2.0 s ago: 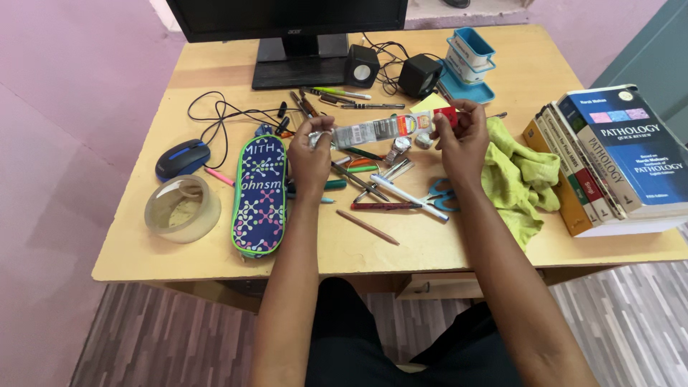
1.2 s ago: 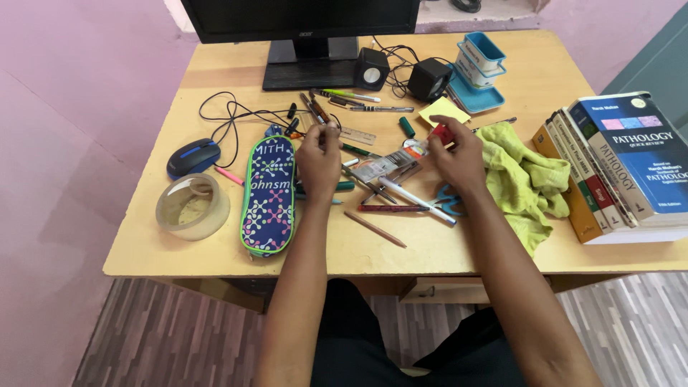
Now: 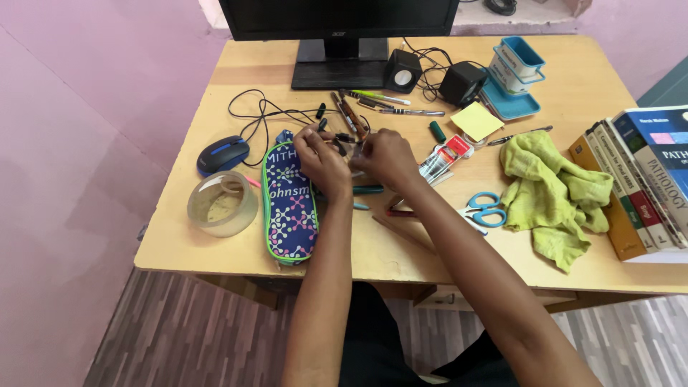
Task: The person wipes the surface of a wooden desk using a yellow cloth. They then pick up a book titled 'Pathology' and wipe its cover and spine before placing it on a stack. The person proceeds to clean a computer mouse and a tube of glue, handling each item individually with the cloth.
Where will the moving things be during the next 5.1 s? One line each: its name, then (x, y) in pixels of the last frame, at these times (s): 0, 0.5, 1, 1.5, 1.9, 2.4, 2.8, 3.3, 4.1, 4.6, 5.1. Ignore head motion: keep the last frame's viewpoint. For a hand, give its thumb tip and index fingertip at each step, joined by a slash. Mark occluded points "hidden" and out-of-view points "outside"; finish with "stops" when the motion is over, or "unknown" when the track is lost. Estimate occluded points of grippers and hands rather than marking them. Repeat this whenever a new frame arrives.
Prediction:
transparent plastic ruler: (358, 154) (393, 129) (419, 126) (418, 120) (469, 112) (436, 160) (434, 155) (436, 136) (418, 137) (420, 181) (420, 125)
yellow-green cloth: (553, 193) (553, 193) (553, 193) (550, 194) (433, 166) (471, 136) (484, 143) (491, 132) (486, 153) (458, 142) (490, 131)
left hand: (308, 131)/(318, 126) (353, 123)/(358, 141) (431, 151)/(437, 147) (421, 143)/(426, 146) (441, 163)/(441, 150) (428, 158)/(440, 151) (434, 166)/(440, 145) (417, 144)/(435, 145) (403, 129)/(409, 130) (428, 151)/(438, 142) (410, 133)/(436, 133)
right hand: (354, 162)/(368, 156) (432, 152)/(435, 160) (447, 170)/(443, 171) (538, 193)/(551, 170) (454, 179)/(437, 147) (493, 151)/(472, 104) (483, 145)/(471, 120) (493, 142)/(479, 96) (514, 170)/(483, 132) (472, 139)/(444, 100) (514, 129)/(508, 76)

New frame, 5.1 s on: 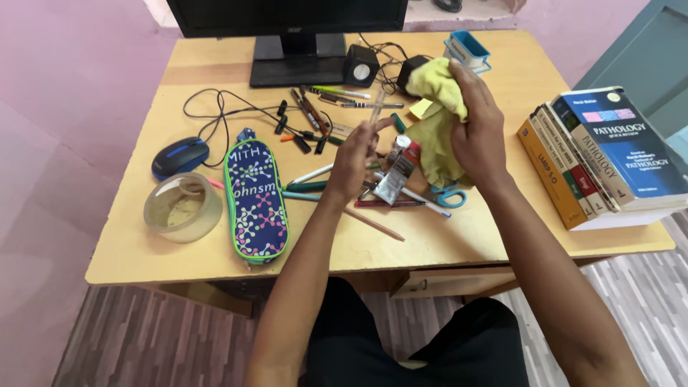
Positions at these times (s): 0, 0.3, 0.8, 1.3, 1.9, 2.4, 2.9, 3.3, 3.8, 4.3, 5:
clear plastic sleeve with red top: (399, 174) (399, 174) (399, 174) (399, 174) (399, 174) (399, 174) (429, 165) (415, 144) (423, 111) (432, 125) (418, 134)
transparent plastic ruler: (375, 116) (376, 134) (391, 133) (388, 126) (392, 129) (420, 128) (427, 105) (432, 101) (416, 94) (406, 105) (375, 136)
yellow-green cloth: (439, 116) (407, 130) (421, 131) (500, 145) (488, 177) (502, 171) stops
left hand: (366, 124)/(392, 122) (378, 134)/(379, 131) (384, 139)/(386, 137) (383, 135)/(383, 132) (392, 144)/(391, 127) (386, 136)/(382, 127) (408, 203)/(384, 181) (389, 154)/(388, 146) (394, 160)/(395, 126) (395, 164)/(402, 132) (393, 151)/(395, 148)
right hand: (462, 114)/(450, 63) (403, 150)/(380, 129) (430, 141)/(401, 105) (519, 126)/(508, 97) (452, 183)/(450, 155) (434, 127)/(431, 112) (454, 128)/(452, 116) (446, 130)/(439, 119) (427, 140)/(423, 119) (410, 158)/(415, 132) (413, 160)/(410, 153)

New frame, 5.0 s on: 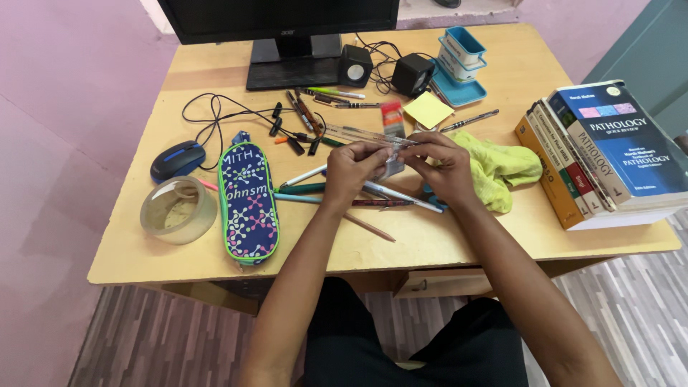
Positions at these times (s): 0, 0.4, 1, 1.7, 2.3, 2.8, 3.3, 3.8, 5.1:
clear plastic sleeve with red top: (393, 137) (351, 116) (319, 99) (315, 83) (313, 100) (326, 112) (336, 108) (323, 108) (386, 114)
transparent plastic ruler: (368, 137) (366, 149) (381, 139) (379, 138) (377, 138) (383, 141) (385, 138) (369, 134) hidden
left hand: (386, 151)/(389, 148) (356, 136)/(351, 121) (362, 141)/(320, 101) (365, 143)/(317, 94) (364, 142)/(305, 102) (366, 145)/(350, 109) (368, 143)/(334, 101) (366, 141)/(322, 102) (399, 181)/(368, 120)
right hand: (407, 160)/(403, 153) (401, 171)/(399, 164) (414, 155)/(413, 152) (418, 152)/(417, 149) (416, 150)/(414, 147) (420, 150)/(418, 149) (420, 149)/(420, 146) (408, 152)/(405, 149) (405, 163)/(411, 129)

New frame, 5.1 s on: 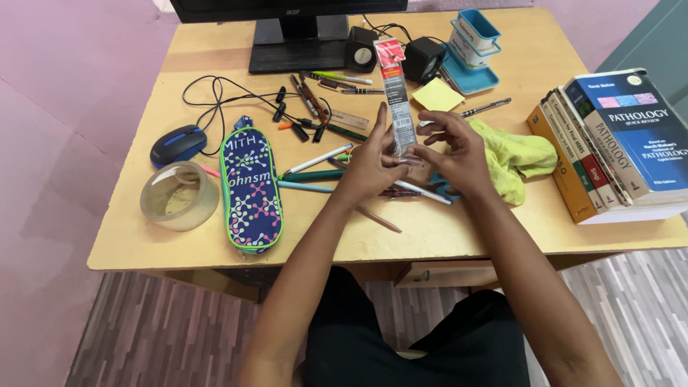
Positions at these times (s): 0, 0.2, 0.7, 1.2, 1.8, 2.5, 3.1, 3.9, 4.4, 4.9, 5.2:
clear plastic sleeve with red top: (397, 99) (397, 101) (396, 100) (389, 95) (370, 122) (385, 116) (388, 120) (374, 108) (387, 113) (399, 114) (398, 111)
left hand: (407, 169)/(377, 105) (413, 168)/(389, 103) (402, 142)/(392, 114) (408, 154)/(405, 130) (370, 125)/(352, 106) (396, 140)/(372, 107) (400, 149)/(384, 113) (405, 138)/(392, 136) (393, 138)/(385, 125) (398, 141)/(393, 124) (398, 144)/(391, 126)
right hand: (415, 151)/(422, 116) (415, 149)/(419, 116) (412, 150)/(411, 132) (416, 147)/(414, 130) (427, 176)/(403, 150) (416, 149)/(418, 143) (414, 146)/(410, 146) (409, 150)/(411, 137) (404, 151)/(412, 138) (411, 148)/(410, 146) (412, 145)/(409, 145)

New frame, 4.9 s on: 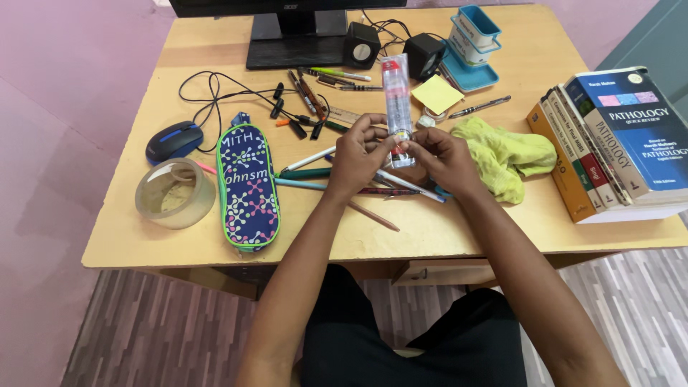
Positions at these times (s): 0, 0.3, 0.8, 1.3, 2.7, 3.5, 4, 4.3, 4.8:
clear plastic sleeve with red top: (398, 111) (397, 108) (365, 96) (322, 119) (259, 134) (271, 128) (279, 124) stops
white pen with blue tip: (409, 185) (409, 185) (409, 185) (409, 185) (409, 185) (409, 185) (405, 181) (399, 162) (388, 135)
left hand: (397, 139)/(392, 122) (397, 141)/(390, 123) (352, 117)/(341, 98) (318, 128)/(305, 104) (308, 154)/(295, 140) (324, 125)/(319, 126) (332, 126)/(328, 125) (360, 139)/(361, 122) (358, 129)/(355, 125)
right hand: (410, 146)/(409, 143) (411, 143)/(408, 142) (414, 137)/(414, 139) (408, 141)/(413, 138) (408, 132)/(410, 127) (403, 124)/(403, 118) (390, 181)/(384, 160) (391, 156)/(387, 147) (394, 144)/(392, 130)

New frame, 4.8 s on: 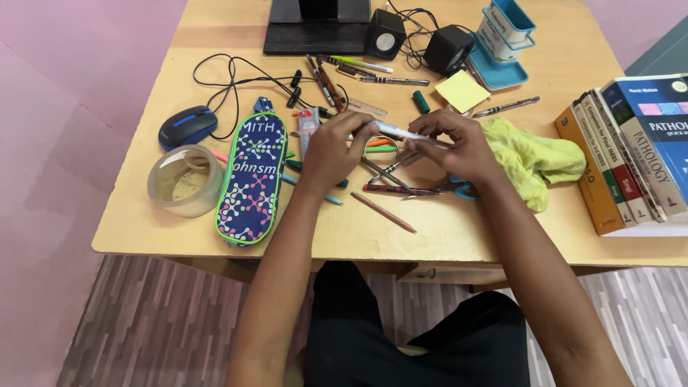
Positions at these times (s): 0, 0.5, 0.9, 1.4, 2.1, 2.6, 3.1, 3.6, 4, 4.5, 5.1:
white pen with blue tip: (409, 134) (423, 120) (426, 126) (432, 127) (444, 134) stops
bright green pen: (380, 148) (380, 148) (380, 148) (380, 148) (393, 152) (375, 159) (426, 108) (412, 109) (385, 90) (346, 89) (356, 96)
blue patterned pencil case with green trim: (252, 178) (252, 178) (252, 178) (252, 178) (252, 178) (252, 178) (252, 178) (252, 178) (252, 178) (241, 177) (232, 170)
left hand: (378, 126)/(374, 122) (353, 105)/(351, 116) (316, 90)/(326, 110) (361, 127)/(353, 130) (386, 152)/(383, 148) (362, 120)/(369, 109) (377, 125)/(375, 121) (381, 128)/(377, 126) (366, 119)/(361, 118) (294, 137)/(295, 121) (285, 150)/(290, 145)
right hand: (414, 145)/(413, 129) (433, 125)/(430, 111) (434, 130)/(433, 118) (431, 134)/(436, 119) (404, 150)/(399, 139) (393, 162)/(385, 151) (423, 116)/(438, 82) (416, 126)/(426, 121) (387, 107)/(385, 99) (343, 105)/(344, 100) (359, 114)/(362, 103)

